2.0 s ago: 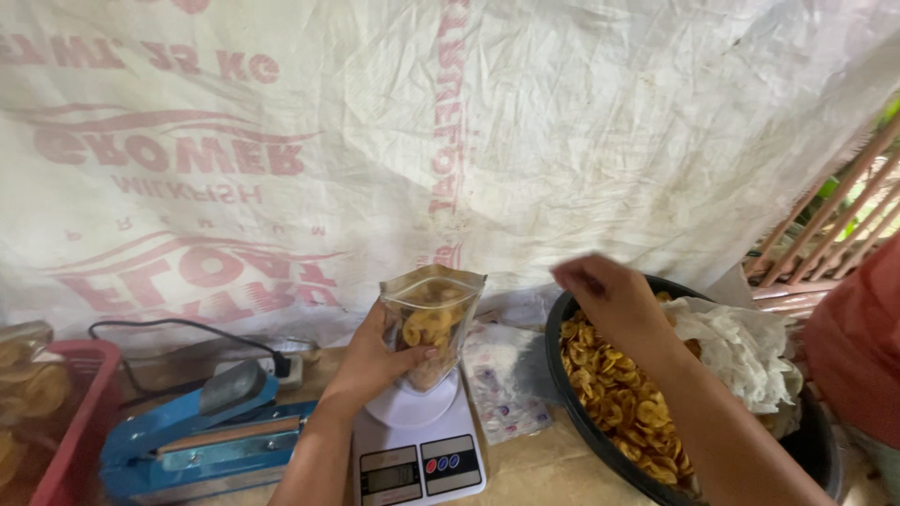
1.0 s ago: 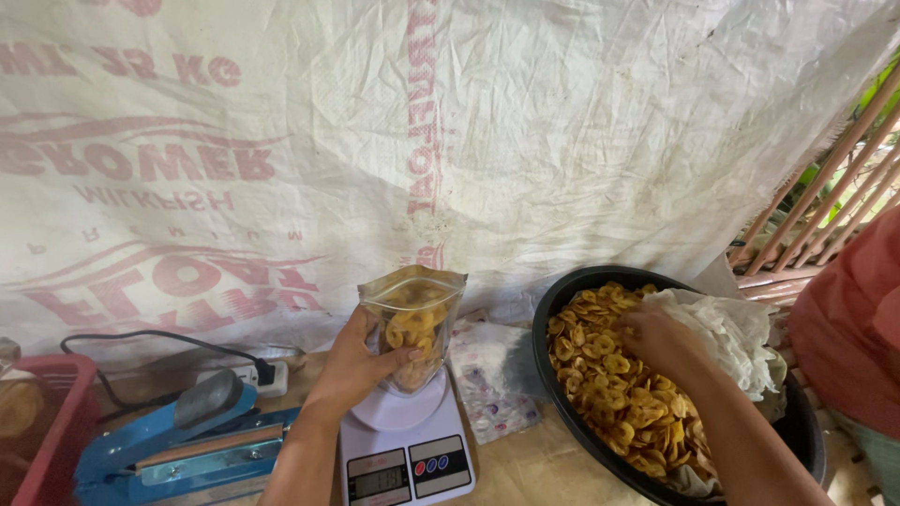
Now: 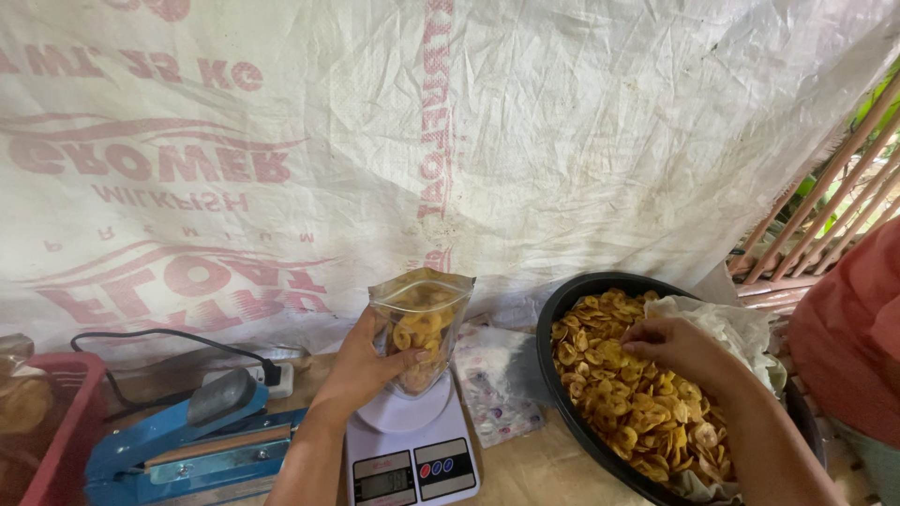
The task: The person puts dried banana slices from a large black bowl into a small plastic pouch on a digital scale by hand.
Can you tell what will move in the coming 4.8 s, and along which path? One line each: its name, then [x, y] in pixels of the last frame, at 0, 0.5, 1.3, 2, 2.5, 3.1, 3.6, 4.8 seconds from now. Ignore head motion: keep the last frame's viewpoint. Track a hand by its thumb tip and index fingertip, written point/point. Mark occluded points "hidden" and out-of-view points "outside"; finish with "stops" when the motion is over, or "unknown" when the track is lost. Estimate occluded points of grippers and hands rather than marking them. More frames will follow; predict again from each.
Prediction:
small clump of dried banana slices: hidden [568, 339] [524, 397] [506, 361] [491, 346] [437, 286] hidden hidden
left hand: [424, 356]/[403, 302] [470, 367]/[448, 320] [502, 392]/[511, 348] [491, 378]/[494, 335] [473, 350]/[472, 317] [335, 301]/[352, 276] [341, 297]/[367, 278] [327, 295]/[345, 273]
right hand: [629, 349]/[625, 346] [580, 326]/[570, 326] [524, 374]/[504, 346] [513, 351]/[495, 331] [494, 337]/[485, 329] [419, 257]/[415, 247] [411, 253]/[407, 246] [594, 339]/[597, 334]

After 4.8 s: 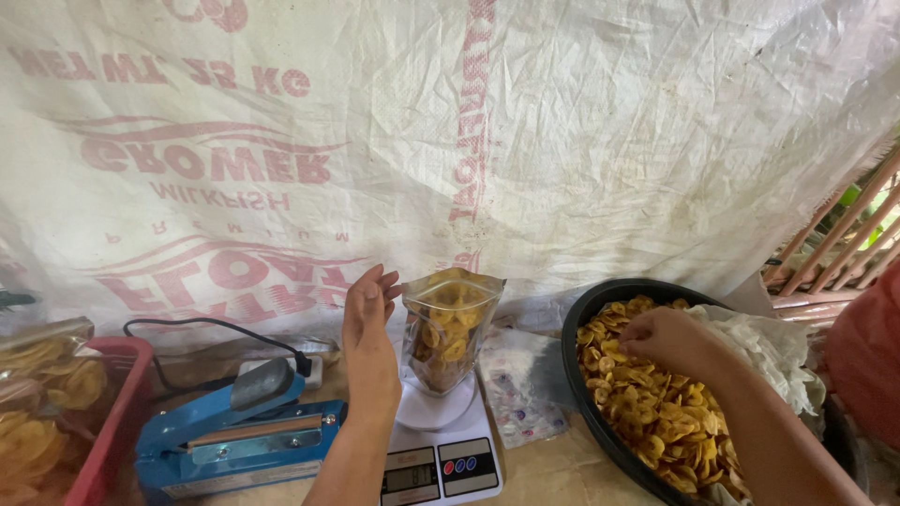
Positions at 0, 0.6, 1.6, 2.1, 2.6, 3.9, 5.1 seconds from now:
dried banana slice: hidden hidden hidden [641, 425] [623, 369] hidden hidden
left hand: [366, 287]/[381, 268] [381, 289]/[387, 271] [366, 289]/[382, 272] [354, 286]/[368, 267] [351, 289]/[363, 268] [356, 287]/[370, 269] [349, 285]/[362, 267]
right hand: [622, 344]/[625, 340] [609, 285]/[607, 286] [644, 405]/[645, 399] [650, 423]/[639, 406] [631, 363]/[635, 363] [619, 366]/[611, 351] [638, 356]/[647, 354]

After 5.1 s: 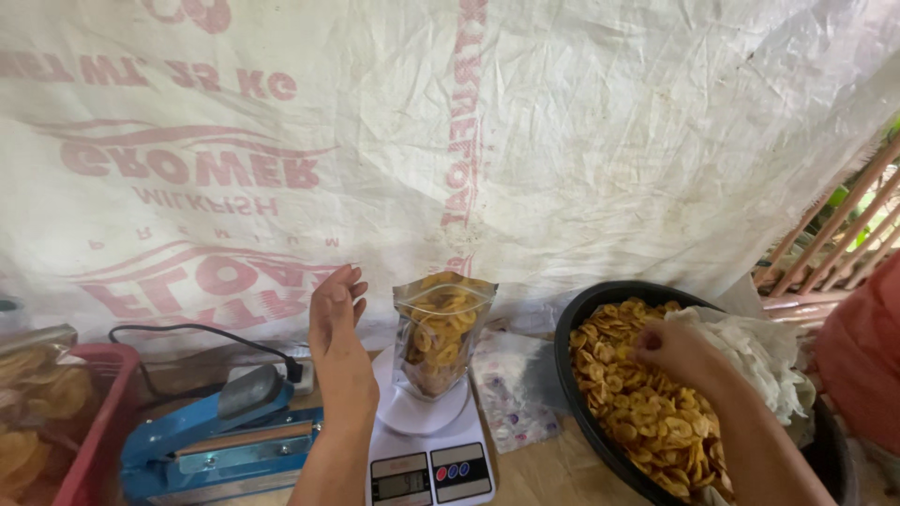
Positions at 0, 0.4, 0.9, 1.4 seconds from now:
left hand: [337, 290]/[351, 272] [345, 291]/[359, 275] [357, 294]/[371, 276] [343, 289]/[355, 272]
right hand: [629, 356]/[638, 353] [491, 257]/[504, 250] [604, 316]/[614, 304] [647, 385]/[631, 369]

